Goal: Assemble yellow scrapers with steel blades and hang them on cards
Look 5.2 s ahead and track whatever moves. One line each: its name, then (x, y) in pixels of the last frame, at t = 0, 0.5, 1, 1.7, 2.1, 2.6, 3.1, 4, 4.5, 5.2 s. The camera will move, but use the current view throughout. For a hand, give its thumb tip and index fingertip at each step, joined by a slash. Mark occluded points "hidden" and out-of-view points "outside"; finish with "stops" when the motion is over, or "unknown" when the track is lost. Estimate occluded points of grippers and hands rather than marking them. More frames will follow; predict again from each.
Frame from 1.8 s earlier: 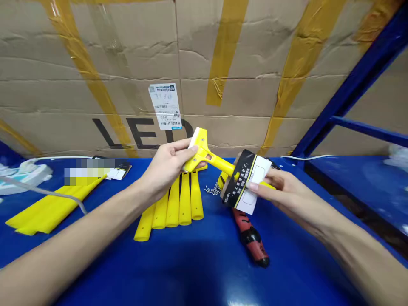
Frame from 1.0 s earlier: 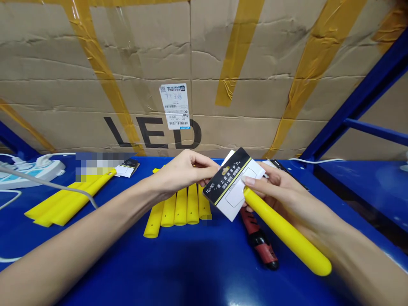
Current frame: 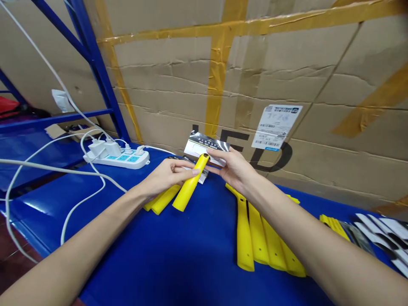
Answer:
yellow scraper: (193, 180) (189, 182) (189, 188) (181, 193) stops
black and white hang card: (207, 149) (204, 164) (200, 174) (243, 185) stops
yellow scraper: (244, 231) (244, 231) (244, 231) (242, 233) (231, 230) (241, 222) (346, 223) (325, 223) (328, 226) (320, 221)
steel blade: hidden hidden hidden hidden hidden hidden hidden (370, 242) (366, 239) outside
left hand: (202, 173)/(202, 172) (193, 185)/(183, 188) (197, 191)/(191, 185) (251, 203)/(247, 199) (250, 211)/(247, 198) (263, 192)/(258, 175) (383, 236)/(380, 206) (353, 238)/(344, 223) (358, 242)/(348, 227) (349, 235)/(337, 222)
right hand: (207, 149)/(213, 144) (206, 163)/(207, 163) (208, 173)/(208, 169) (288, 194)/(280, 191) (311, 201)/(301, 197) (323, 206)/(310, 198) outside (386, 256)/(376, 247) (388, 254)/(377, 249) outside

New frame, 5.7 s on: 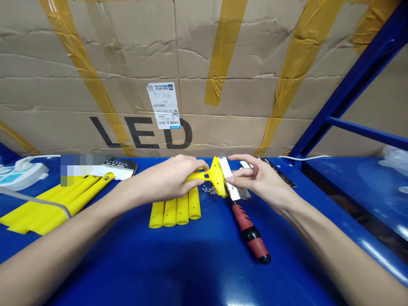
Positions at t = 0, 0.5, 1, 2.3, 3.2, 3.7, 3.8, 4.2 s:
steel blade: (229, 178) (227, 180) (227, 179) (216, 178) stops
yellow plastic clamp plate: hidden hidden hidden (231, 181) (239, 168) (240, 167) (237, 163) (231, 170)
left hand: (205, 180)/(208, 170) (204, 184)/(212, 172) (204, 185)/(212, 172) (196, 181)/(203, 173) stops
right hand: (224, 180)/(226, 161) (222, 182)/(234, 179) (219, 181)/(230, 173) (236, 186)/(230, 179) (237, 165)/(246, 166) (233, 166)/(240, 168) (234, 165)/(238, 155) (229, 169)/(232, 166)

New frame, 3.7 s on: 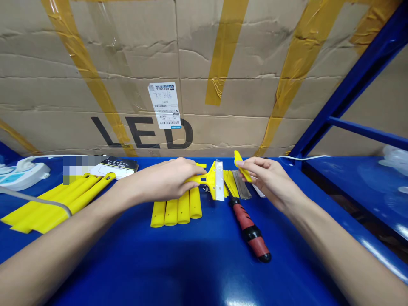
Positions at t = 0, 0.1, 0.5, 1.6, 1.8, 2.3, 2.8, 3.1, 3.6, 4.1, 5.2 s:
yellow scraper: (194, 179) (194, 179) (193, 180) (194, 182) (195, 181) (188, 174) (180, 173) (179, 172) stops
steel blade: (219, 181) (219, 181) (218, 180) (226, 183) (224, 187) (217, 178) (205, 180) (203, 179) (200, 174) (200, 174) (203, 178)
yellow plastic clamp plate: (242, 167) (238, 162) (233, 170) (218, 183) (216, 185) (210, 177) (198, 180) (197, 178) (194, 173) (194, 175) (197, 178)
left hand: (198, 183)/(204, 178) (198, 183)/(203, 178) (197, 183)/(204, 176) (203, 187)/(211, 177) (210, 187)/(211, 185) (208, 177)/(193, 186) (197, 177)/(180, 186) (195, 174)/(181, 182) (191, 170)/(179, 180) (192, 171)/(175, 181) (194, 175)/(176, 182)
right hand: (234, 166)/(241, 168) (236, 164)/(239, 155) (231, 168)/(233, 165) (215, 186)/(222, 185) (213, 189)/(224, 187) (215, 184)/(218, 184) (225, 191)/(218, 191) (226, 187)/(215, 185) (233, 209)/(239, 201) (234, 205)/(219, 188) (227, 190)/(217, 188)

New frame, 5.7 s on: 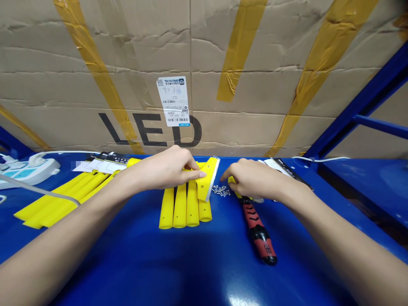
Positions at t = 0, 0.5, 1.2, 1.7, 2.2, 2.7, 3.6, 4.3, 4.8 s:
yellow scraper: (186, 171) (179, 170) (180, 172) (181, 173) (180, 172) (180, 170) (176, 169) (180, 174) (179, 174)
steel blade: (214, 178) (205, 181) (205, 184) (206, 186) (203, 192) (205, 191) (199, 182) (203, 189) (203, 172)
yellow plastic clamp plate: (207, 178) (198, 179) (198, 182) (199, 184) (198, 185) (198, 182) (192, 181) (196, 182) (196, 174)
left hand: (204, 175)/(184, 182) (197, 175)/(181, 182) (197, 179)/(189, 183) (198, 180)/(191, 185) (200, 177)/(187, 185) (197, 177)/(183, 185) (191, 176)/(180, 183) (195, 178)/(183, 185) (196, 172)/(177, 182)
right hand: (237, 183)/(223, 183) (223, 183)/(222, 188) (224, 179)/(224, 186) (226, 183)/(221, 184) (210, 170)/(214, 180) (211, 178)/(210, 182) (218, 183)/(223, 185) (209, 178)/(220, 184) (205, 192)/(205, 200)

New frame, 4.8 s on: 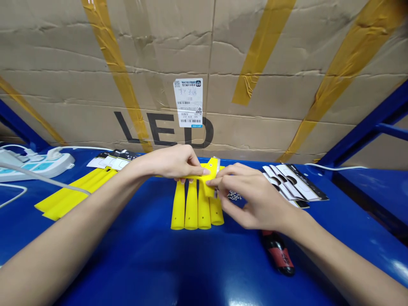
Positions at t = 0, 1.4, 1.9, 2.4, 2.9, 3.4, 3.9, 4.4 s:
yellow scraper: (193, 175) (200, 174) (178, 180) (179, 179) (179, 180) (180, 182) (183, 184) (186, 187)
steel blade: (217, 175) (239, 165) (221, 157) (217, 157) (218, 158) (219, 160) (222, 164) (226, 163)
yellow plastic clamp plate: (210, 176) (231, 170) hidden hidden hidden hidden hidden hidden
small metal screw: hidden hidden hidden hidden hidden hidden (235, 180) (227, 176)
left hand: (211, 174)/(191, 183) (212, 179)/(225, 171) (199, 167)/(210, 155) (202, 167)/(207, 158) (202, 167)/(209, 159) (203, 169)/(208, 160) (207, 172)/(210, 163) (212, 171)/(217, 165)
right hand: (221, 195)/(221, 203) (244, 145)/(239, 161) (242, 179)/(237, 179) (241, 186)/(234, 188) (237, 190)/(234, 190) (243, 191)/(236, 190) (240, 182)/(240, 181) (235, 176)/(237, 177)

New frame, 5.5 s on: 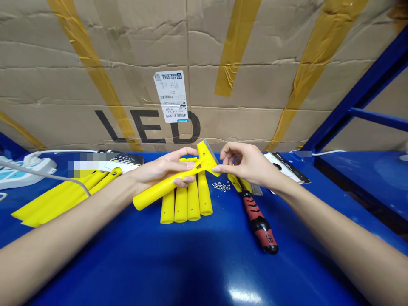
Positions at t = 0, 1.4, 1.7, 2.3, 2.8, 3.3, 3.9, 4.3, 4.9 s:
steel blade: (212, 154) (203, 153) (214, 159) (217, 157) (218, 159) (220, 161) (215, 157) (207, 152) (201, 151)
red and black screwdriver: (258, 222) (258, 222) (258, 222) (258, 222) (258, 222) (258, 222) (258, 221) (271, 190) (266, 182)
small metal screw: (214, 169) (203, 165) (214, 175) (218, 177) (218, 178) (218, 177) (215, 170) (210, 165) (204, 165)
small metal screw: hidden (214, 175) (209, 159) (210, 162) (210, 161) (211, 158) (206, 155) (198, 151) (192, 151)
left hand: (196, 167)/(203, 157) (190, 163)/(196, 152) (200, 170)/(205, 162) (202, 173)/(204, 165) (203, 174)/(207, 166) (204, 173)/(208, 165) (201, 168)/(204, 157) (193, 166)/(195, 153) (190, 167)/(190, 154)
right hand: (213, 170)/(221, 163) (218, 173)/(215, 174) (217, 158)/(217, 160) (211, 163)/(216, 148) (210, 162)/(212, 148) (211, 156)/(214, 149) (242, 207)/(258, 204) (258, 173)/(259, 169) (254, 186)/(251, 177)

